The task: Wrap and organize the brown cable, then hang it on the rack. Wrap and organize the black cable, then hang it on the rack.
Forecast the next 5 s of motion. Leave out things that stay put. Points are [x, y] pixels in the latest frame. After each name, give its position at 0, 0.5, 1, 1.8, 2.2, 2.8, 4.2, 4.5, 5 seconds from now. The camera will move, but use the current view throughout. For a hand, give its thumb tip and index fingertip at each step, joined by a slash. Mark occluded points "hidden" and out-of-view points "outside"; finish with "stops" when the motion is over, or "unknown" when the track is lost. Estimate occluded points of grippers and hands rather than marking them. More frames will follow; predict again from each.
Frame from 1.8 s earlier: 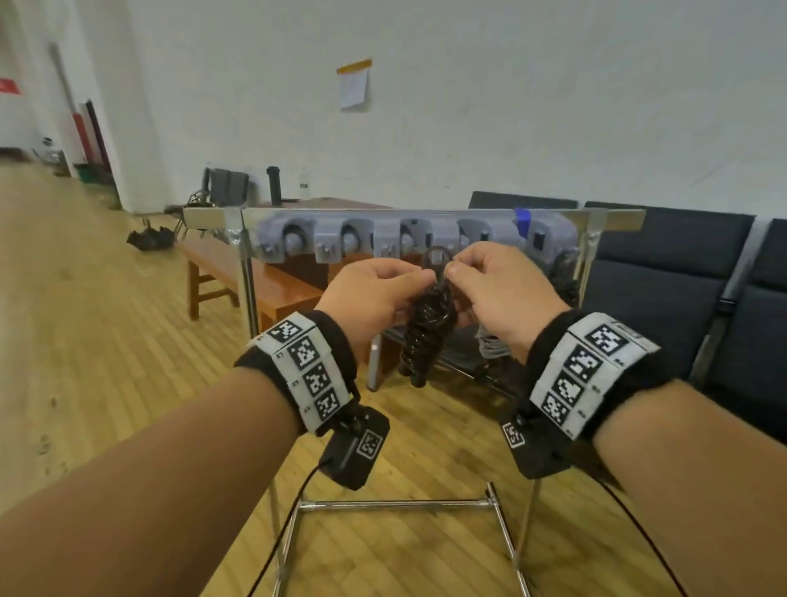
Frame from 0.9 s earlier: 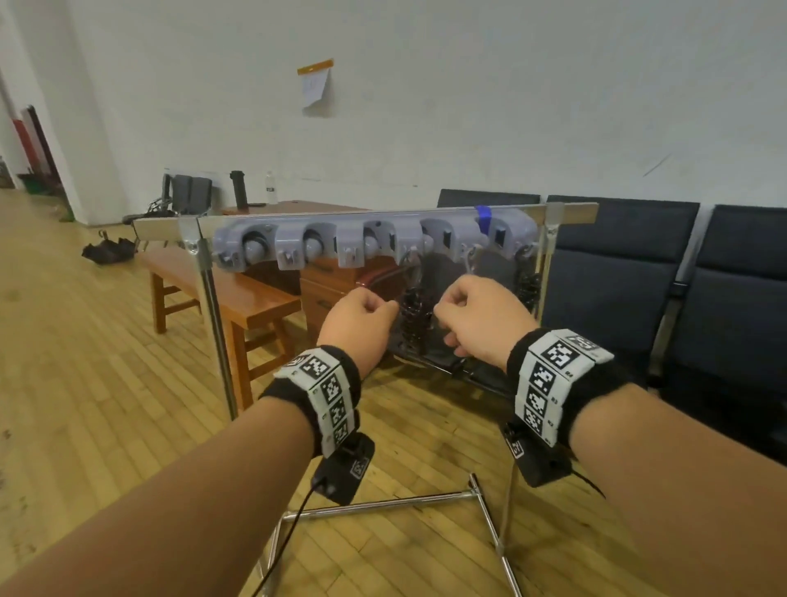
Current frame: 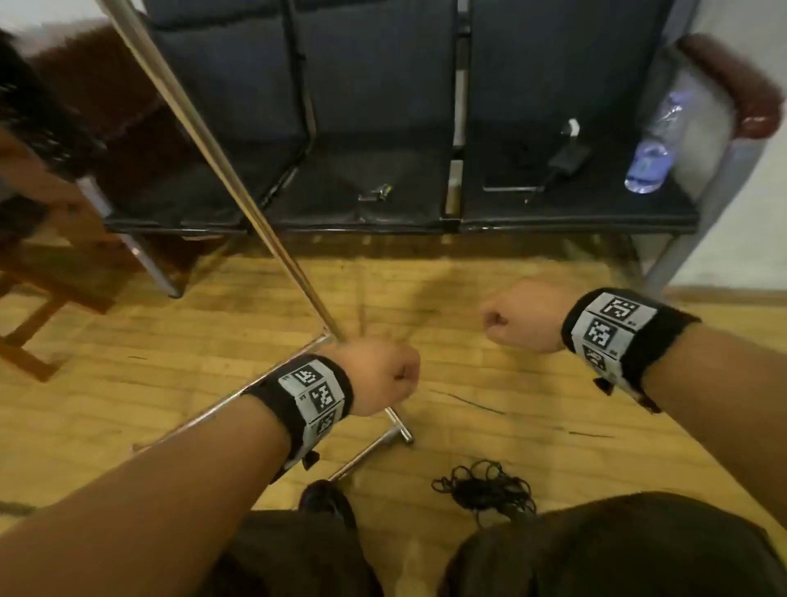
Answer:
black jump-rope cable with two handles: [487, 492] [487, 492] [476, 478] [375, 355] [339, 384] [282, 345] [346, 348] [355, 344] [305, 371]
left hand: [415, 381]/[412, 384] [456, 458]/[455, 463] [453, 471]/[455, 471] [366, 366]/[349, 297] [328, 353]/[338, 367] [236, 297]/[245, 300] [317, 332]/[323, 341] [309, 319]/[308, 313] [288, 290]/[289, 326]
right hand: [488, 328]/[490, 333] [505, 414]/[514, 424] [484, 457]/[490, 464] [355, 282]/[361, 303] [375, 259]/[387, 265] [285, 344]/[278, 348] [309, 287]/[303, 312] [317, 289]/[314, 308] [297, 345]/[278, 333]

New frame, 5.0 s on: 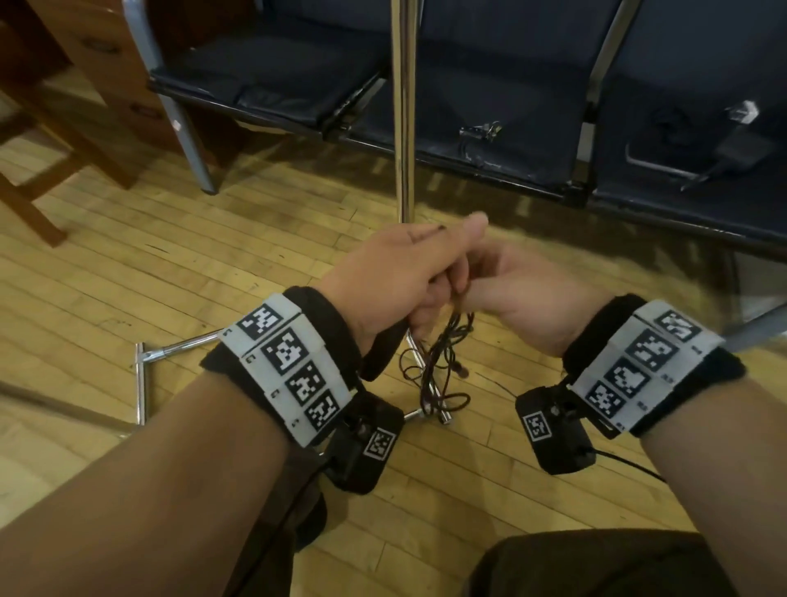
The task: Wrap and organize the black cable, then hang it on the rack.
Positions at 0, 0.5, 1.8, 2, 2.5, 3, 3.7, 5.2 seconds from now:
black jump-rope cable with two handles: [443, 342] [450, 352] [479, 349] [476, 347] [478, 335] [491, 336] [475, 328] [480, 226]
left hand: [474, 226]/[461, 279] [405, 204]/[397, 168] [468, 276]/[477, 233] [473, 282]/[473, 241] [449, 242]/[454, 191] [398, 244]/[376, 164] [449, 261]/[463, 173] [391, 176]/[396, 179]
right hand: [444, 305]/[419, 281] [455, 285]/[449, 312] [459, 297]/[453, 316] [466, 296]/[457, 313] [459, 306]/[460, 318] [478, 300]/[480, 319] [456, 297]/[455, 312] [495, 296]/[490, 289]

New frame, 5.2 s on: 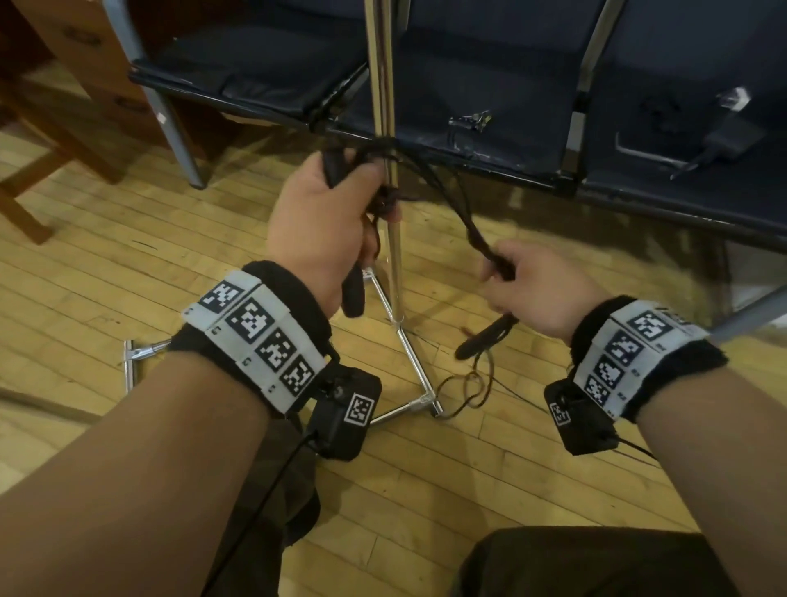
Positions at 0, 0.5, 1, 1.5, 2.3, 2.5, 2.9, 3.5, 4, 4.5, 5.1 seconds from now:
black jump-rope cable with two handles: [461, 215] [420, 260] [469, 312] [434, 311] [417, 303] [422, 297] [426, 324] [444, 320] [453, 330] [435, 336] [392, 271]
left hand: [368, 164]/[373, 168] [342, 175]/[328, 152] [454, 274]/[457, 242] [432, 244]/[426, 235] [421, 266]/[427, 238] [391, 277]/[406, 255] [461, 283]/[463, 262] [445, 288]/[449, 297] [414, 245]/[419, 259] [358, 207]/[364, 206] [299, 165]/[299, 161]
right hand: [479, 287]/[474, 280] [482, 277]/[486, 294] [457, 234]/[440, 259] [441, 272]/[434, 275] [454, 236]/[442, 243] [501, 202]/[482, 214] [457, 231]/[457, 243] [433, 312]/[413, 290] [432, 262]/[421, 280] [406, 272]/[401, 297] [454, 360]/[464, 310]

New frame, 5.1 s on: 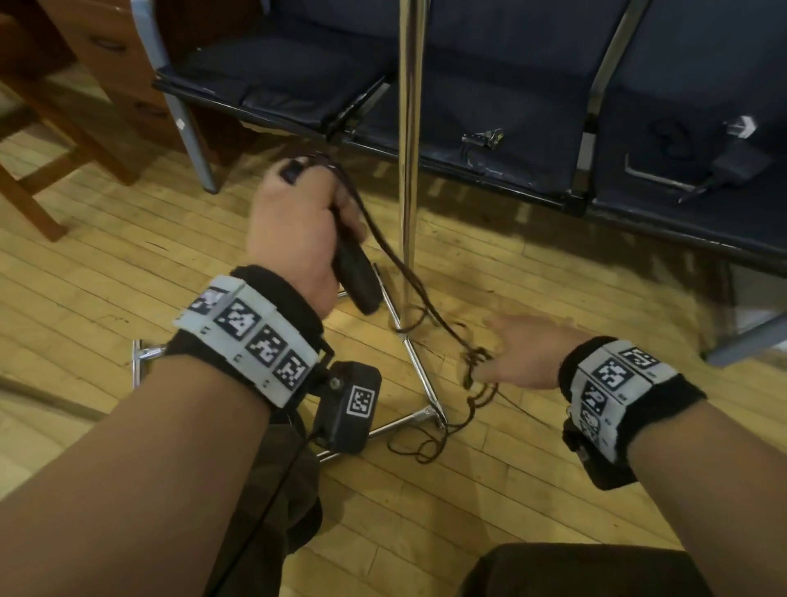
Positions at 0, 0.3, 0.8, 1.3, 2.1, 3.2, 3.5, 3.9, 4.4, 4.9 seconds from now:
black jump-rope cable with two handles: [412, 283] [396, 296] [394, 270] [414, 255] [487, 337] [479, 284] [477, 272] [484, 303] [490, 304] [473, 275]
left hand: [330, 180]/[330, 175] [425, 227]/[436, 222] [360, 164]/[360, 156] [308, 155]/[320, 161] [490, 330]/[489, 332] [468, 246]/[472, 255] [454, 227]/[461, 233] [460, 264]/[460, 276] [482, 283]/[481, 296] [457, 244]/[459, 249]
right hand: [468, 372]/[477, 323] [411, 312]/[400, 270] [432, 325]/[444, 356] [527, 365]/[530, 362] [486, 312]/[484, 309] [547, 254]/[529, 243] [526, 277]/[512, 288] [524, 281]/[515, 294] [519, 275]/[509, 269] [528, 278]/[538, 309]

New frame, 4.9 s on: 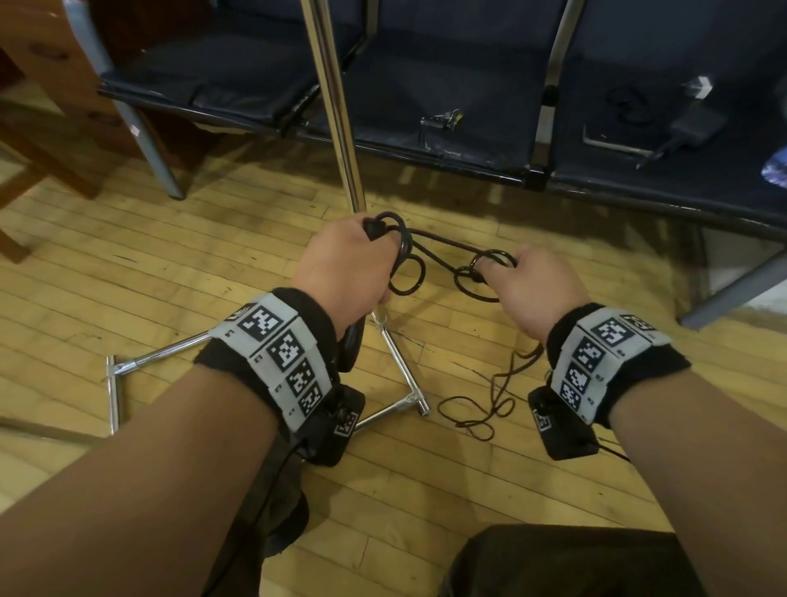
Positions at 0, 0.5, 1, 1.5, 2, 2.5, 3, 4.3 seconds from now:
black jump-rope cable with two handles: [418, 259] [375, 229] [382, 237] [409, 242] [422, 237] [403, 240] stops
left hand: [396, 228]/[398, 232] [300, 199]/[310, 199] [340, 211]/[347, 216] [344, 211]/[353, 216] [357, 209]/[364, 213] [321, 210]/[326, 209] [318, 208]/[326, 208] [311, 182]/[325, 182]
right hand: [474, 257]/[490, 287] [457, 259]/[453, 288] [458, 228]/[421, 274] [468, 265]/[458, 275] [466, 253]/[470, 276] [466, 288]/[454, 270] [462, 278]/[454, 323] [453, 300]/[455, 322]

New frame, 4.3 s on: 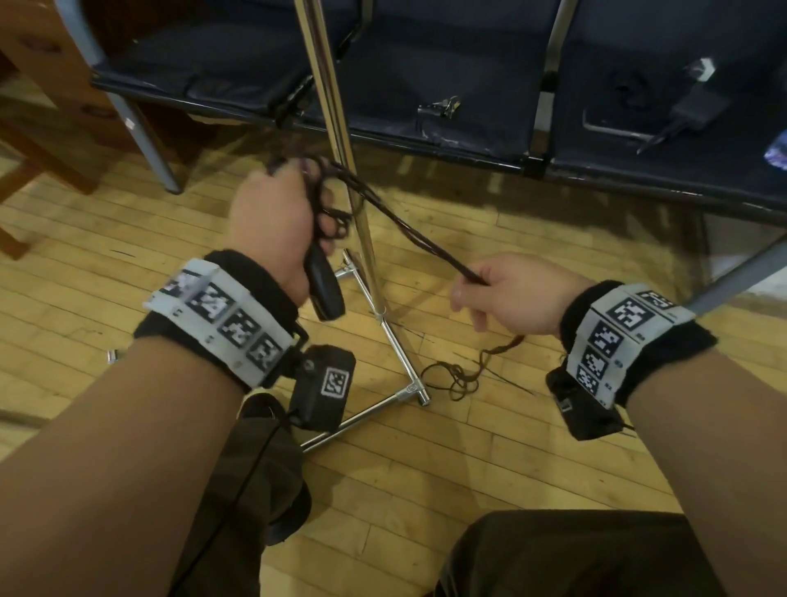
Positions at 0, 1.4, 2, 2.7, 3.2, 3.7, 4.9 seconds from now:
black jump-rope cable with two handles: [393, 224] [415, 304] [408, 288] [378, 281] [368, 267] [401, 233] [405, 296]
left hand: [305, 169]/[318, 169] [427, 258]/[429, 271] [418, 239]/[419, 258] [397, 235]/[402, 246] [333, 194]/[338, 194] [379, 200]/[388, 201] [396, 325]/[390, 299]
right hand: [450, 287]/[452, 309] [420, 225]/[408, 269] [416, 213]/[396, 249] [396, 231]/[391, 231] [516, 266]/[500, 230] [400, 251]/[387, 274] [406, 266]/[413, 298]

